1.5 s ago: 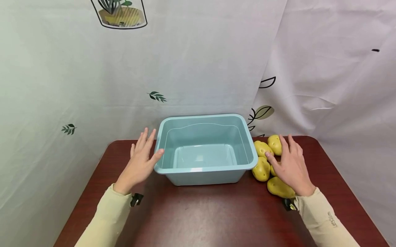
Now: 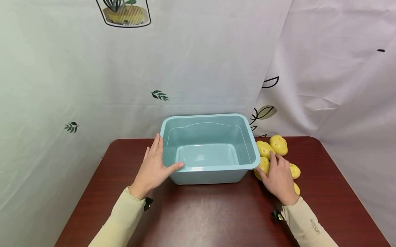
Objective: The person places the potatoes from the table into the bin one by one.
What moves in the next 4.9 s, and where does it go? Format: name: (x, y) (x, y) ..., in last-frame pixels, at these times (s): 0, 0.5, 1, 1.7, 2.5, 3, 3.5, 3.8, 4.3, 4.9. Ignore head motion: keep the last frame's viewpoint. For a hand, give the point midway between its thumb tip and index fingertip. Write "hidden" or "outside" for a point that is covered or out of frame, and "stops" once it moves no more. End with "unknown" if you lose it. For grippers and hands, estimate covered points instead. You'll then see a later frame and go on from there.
yellow potato: (262, 168) (262, 168) (262, 168) (262, 168) (266, 162) (269, 160) (272, 156) (273, 154) (276, 150) (276, 147)
right hand: (265, 161) (263, 165) (261, 170) (262, 170) (267, 164) (270, 162) (274, 158) (275, 155) (277, 151) (277, 148)

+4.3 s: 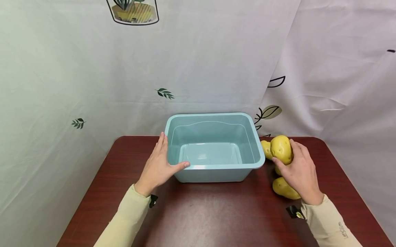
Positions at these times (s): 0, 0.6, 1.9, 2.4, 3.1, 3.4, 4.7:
yellow potato: (282, 150) (282, 147) (267, 141) (260, 140) (251, 139) (247, 140) (241, 155)
right hand: (282, 151) (282, 148) (268, 142) (260, 142) (248, 141) (246, 142) (240, 147)

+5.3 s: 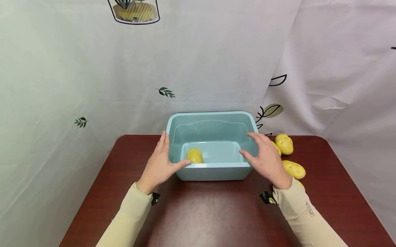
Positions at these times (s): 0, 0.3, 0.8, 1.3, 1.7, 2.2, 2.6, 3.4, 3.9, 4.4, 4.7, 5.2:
right hand: (243, 143) (247, 142) (262, 142) (271, 147) (279, 154) (282, 160) (285, 166) (289, 175) (291, 180) (291, 184) (290, 187) (289, 190)

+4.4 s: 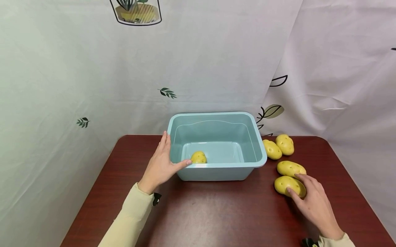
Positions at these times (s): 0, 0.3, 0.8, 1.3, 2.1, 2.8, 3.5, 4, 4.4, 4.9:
large yellow potato: (290, 187) (290, 186) (289, 187) (289, 187) (289, 187) (289, 187) (289, 184) (288, 182) (288, 179) (288, 175)

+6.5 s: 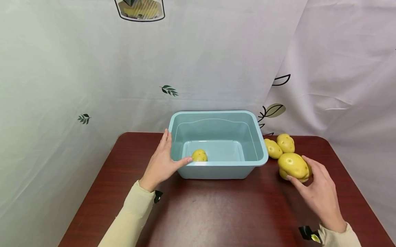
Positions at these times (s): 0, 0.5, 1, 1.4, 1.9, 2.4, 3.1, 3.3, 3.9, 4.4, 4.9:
large yellow potato: (294, 165) (294, 162) (292, 160) (289, 157) (284, 156) (278, 152) (271, 148) (269, 148) (260, 145) (253, 144) (247, 142)
right hand: (297, 169) (296, 166) (293, 163) (290, 161) (285, 158) (280, 156) (271, 152) (269, 151) (260, 149) (253, 148) (247, 145)

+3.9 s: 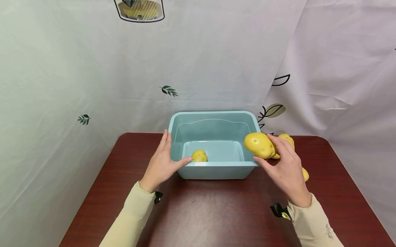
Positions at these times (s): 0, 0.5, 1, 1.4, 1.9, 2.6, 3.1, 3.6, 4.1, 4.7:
large yellow potato: (260, 145) (253, 144) (247, 143) (245, 142) (243, 143) (209, 154) stops
right hand: (260, 149) (253, 148) (247, 145) (244, 144) (243, 145) (247, 145) (256, 146) (263, 148) (272, 148) (279, 152)

